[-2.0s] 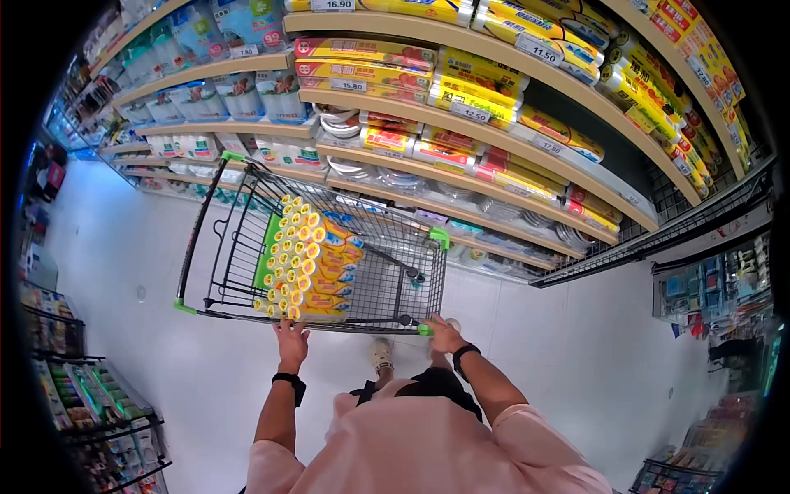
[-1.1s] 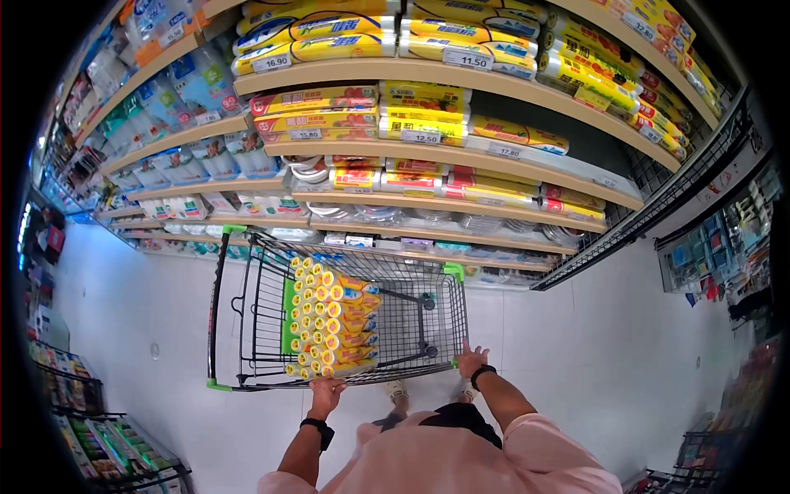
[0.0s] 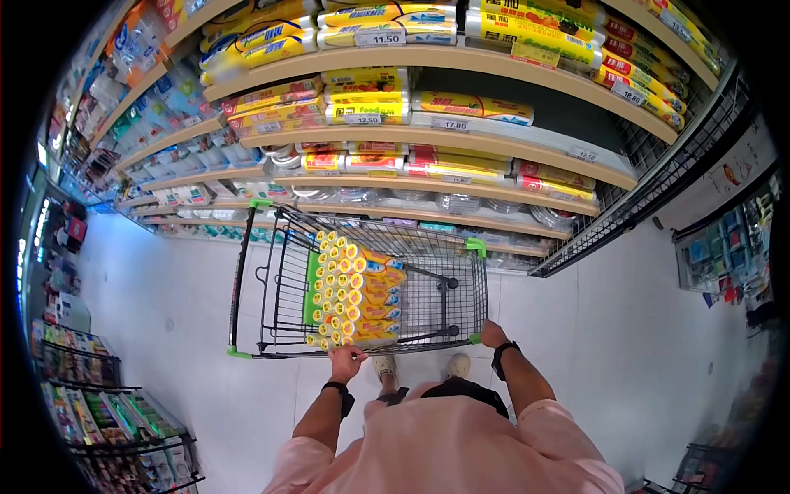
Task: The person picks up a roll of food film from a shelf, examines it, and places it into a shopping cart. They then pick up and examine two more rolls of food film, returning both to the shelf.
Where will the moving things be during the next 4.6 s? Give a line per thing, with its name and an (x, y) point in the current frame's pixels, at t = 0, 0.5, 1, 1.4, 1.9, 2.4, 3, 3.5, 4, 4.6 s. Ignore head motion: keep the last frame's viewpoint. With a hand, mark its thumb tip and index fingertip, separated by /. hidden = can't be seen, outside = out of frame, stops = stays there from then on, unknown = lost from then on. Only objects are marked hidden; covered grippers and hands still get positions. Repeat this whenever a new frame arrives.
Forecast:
black wire shopping cart with green corners: (372, 284) (388, 277) (391, 280) (383, 277) stops
yellow food film roll: hidden hidden hidden (397, 258) (383, 245) (394, 249) (406, 226) (482, 235) (515, 205) (521, 184)
left hand: (367, 356)/(362, 356) (386, 352)/(380, 352) (383, 340)/(378, 338) (359, 295)/(352, 288) (379, 270)/(374, 248) (401, 268)/(394, 254) (412, 233)/(394, 213) (430, 192)/(406, 168) (533, 222)/(498, 177) (500, 170)/(512, 155)
right hand: (474, 334)/(485, 322) (492, 338)/(498, 326) (496, 323)/(496, 323) (494, 320)/(494, 316) (506, 323)/(507, 322) (513, 322)/(512, 319) (526, 289)/(522, 288) (491, 297)/(479, 265) (498, 282)/(471, 261) (524, 282)/(493, 244)

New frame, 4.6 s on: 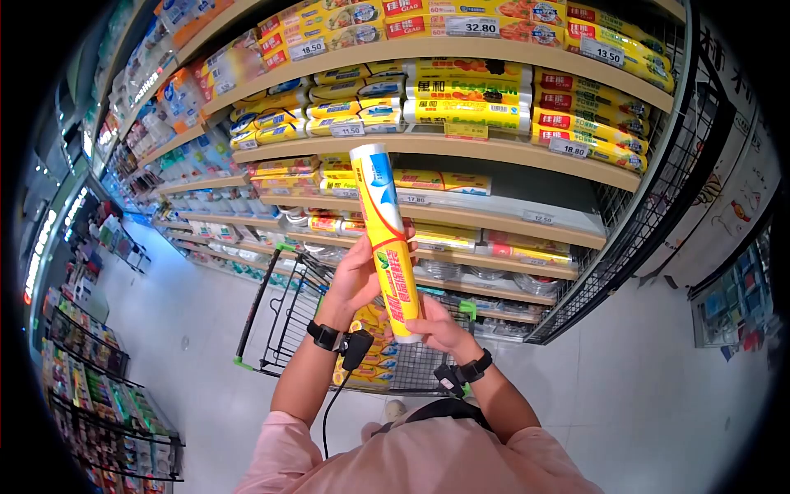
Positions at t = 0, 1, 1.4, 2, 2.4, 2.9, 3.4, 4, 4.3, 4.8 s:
yellow food film roll: (388, 243) (418, 235) (405, 240) (382, 265) (381, 271) (401, 303) (460, 213) (436, 188) stops
left hand: (370, 234)/(396, 223) (409, 252)/(404, 220) (393, 236)/(400, 228) (373, 258)/(384, 252) (384, 294)/(371, 264) (384, 322)/(396, 288) (364, 308)/(349, 290) (352, 354)/(336, 337) (353, 354)/(339, 337) (325, 354)/(325, 351)
right hand: (407, 322)/(392, 292) (408, 302)/(422, 274) (418, 289)/(405, 275) (396, 297)/(384, 296) (382, 297)/(387, 257) (432, 304)/(445, 282) (527, 218)/(520, 217) (481, 187)/(486, 189) (489, 199)/(490, 192) (435, 333)/(437, 337)

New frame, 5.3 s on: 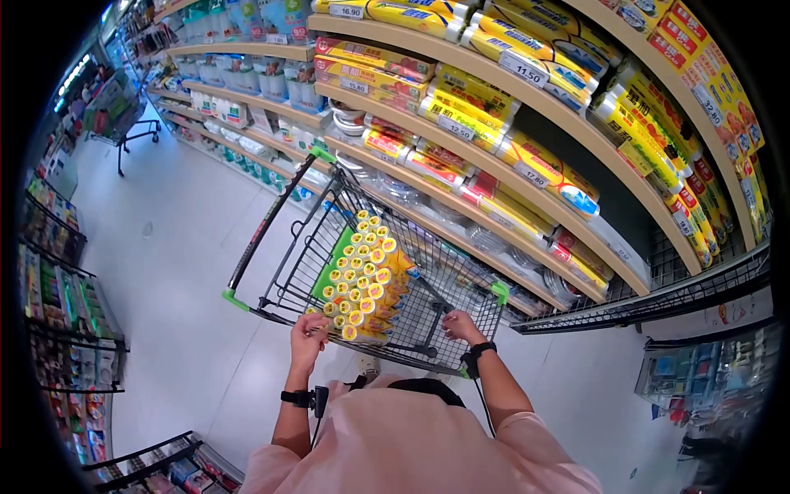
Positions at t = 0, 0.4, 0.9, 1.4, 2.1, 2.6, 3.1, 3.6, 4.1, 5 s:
yellow food film roll: (395, 278) (391, 271) (417, 283) (529, 292) (583, 288) (599, 312) (601, 309) (576, 317) (577, 332) (553, 325)
left hand: (326, 330)/(322, 318) (301, 335)/(299, 324) (313, 330)/(312, 323) (419, 319)/(415, 299) (538, 292)/(531, 274) (497, 263)/(500, 256) (504, 280)/(506, 262) (486, 291)/(492, 273) (469, 304)/(488, 283) (512, 327)/(512, 296)
right hand: (444, 324)/(443, 319) (387, 286)/(383, 267) (414, 295)/(417, 279) (498, 289)/(503, 265) (549, 314)/(539, 302) (580, 318)/(591, 293) (579, 323)/(589, 300) (573, 320)/(566, 299) (566, 334)/(569, 302) (519, 335)/(530, 313)

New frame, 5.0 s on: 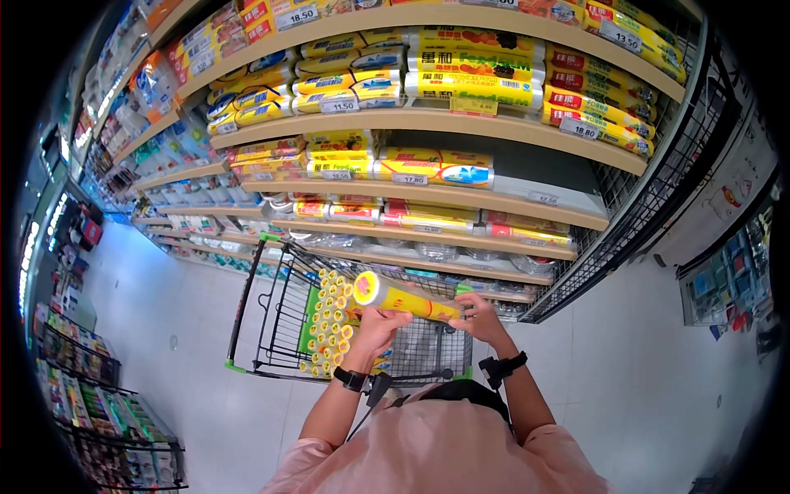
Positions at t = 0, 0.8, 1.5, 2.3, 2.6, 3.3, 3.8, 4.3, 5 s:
yellow food film roll: (434, 169) (434, 169) (434, 169) (447, 165) (445, 161) (446, 166) (443, 160) (439, 156) (437, 147)
yellow food film roll: (409, 300) (457, 301) (518, 248) (528, 286) (524, 282) (518, 288) (525, 281) (525, 230) (439, 165)
left hand: (410, 317)/(405, 290) (442, 292)/(448, 291) (438, 196)/(431, 179) (433, 174)/(439, 147) (424, 170)/(425, 149) (410, 174)/(430, 150) (408, 163)/(428, 144) (405, 166)/(414, 145) (402, 195)/(411, 160)
right hand: (451, 324)/(456, 300) (512, 311)/(513, 303) (581, 278)/(574, 273) (586, 314)/(579, 309) (582, 307)/(575, 301) (573, 316)/(568, 309) (579, 313)/(575, 303) (587, 263)/(585, 250) (493, 159)/(496, 161)

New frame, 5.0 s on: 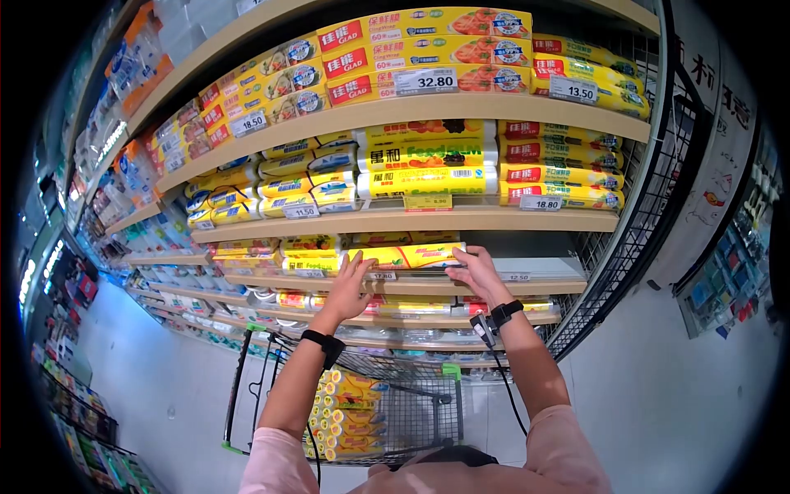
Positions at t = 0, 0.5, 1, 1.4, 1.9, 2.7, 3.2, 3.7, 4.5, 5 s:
yellow food film roll: hidden hidden hidden hidden (358, 415) (340, 414) (346, 410) (346, 398) (411, 374) (404, 370)
left hand: (370, 295)/(375, 261) (388, 286)/(379, 266) (397, 291)/(389, 269) (378, 394)/(378, 381) (369, 461)/(362, 456) (335, 425)/(327, 408) (348, 422)/(343, 408) (356, 411)/(351, 391) (383, 415)/(371, 383) (340, 388)/(340, 374)
right hand: (455, 249)/(461, 249) (457, 268)/(463, 257) (456, 370)/(454, 365) (508, 418)/(507, 414) (491, 429)/(489, 424) (439, 446)/(441, 443) (438, 460)/(443, 457) (430, 440)/(434, 423) (400, 382)/(412, 363) (433, 370)/(427, 360)

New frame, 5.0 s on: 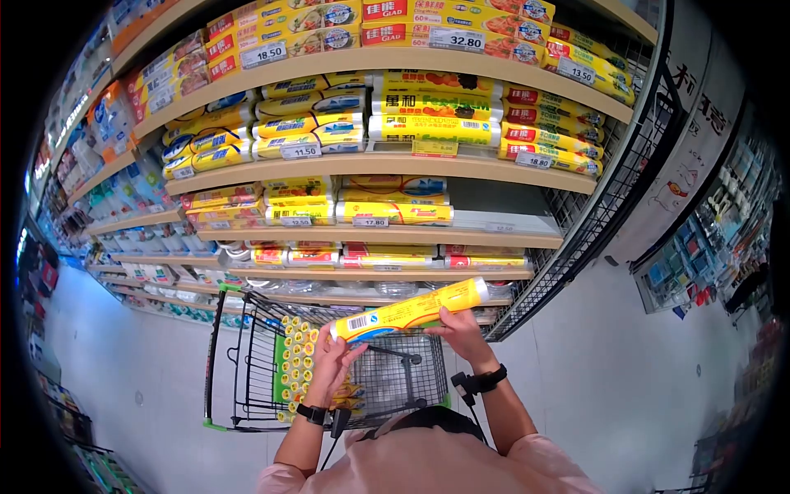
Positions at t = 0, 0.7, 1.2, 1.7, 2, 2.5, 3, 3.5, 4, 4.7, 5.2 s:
yellow food film roll: (409, 312) (412, 306) (442, 296) (428, 273) (417, 232) (401, 210) (395, 209) (397, 206) (401, 207) (398, 208) (395, 210)
left hand: (342, 336)/(339, 323) (335, 313)/(341, 302) (374, 303)/(376, 290) (360, 277)/(363, 271) (354, 221)/(365, 224) (343, 194)/(355, 202) (342, 193)/(347, 202) (344, 189)/(350, 196) (350, 189)/(354, 195) (355, 206)/(333, 197) (354, 212)/(332, 200)
right hand: (443, 307)/(434, 300) (481, 310)/(476, 293) (503, 309)/(504, 283) (490, 289)/(494, 263) (477, 243)/(484, 225) (451, 214)/(462, 207) (447, 209)/(457, 204) (445, 209)/(455, 202) stops

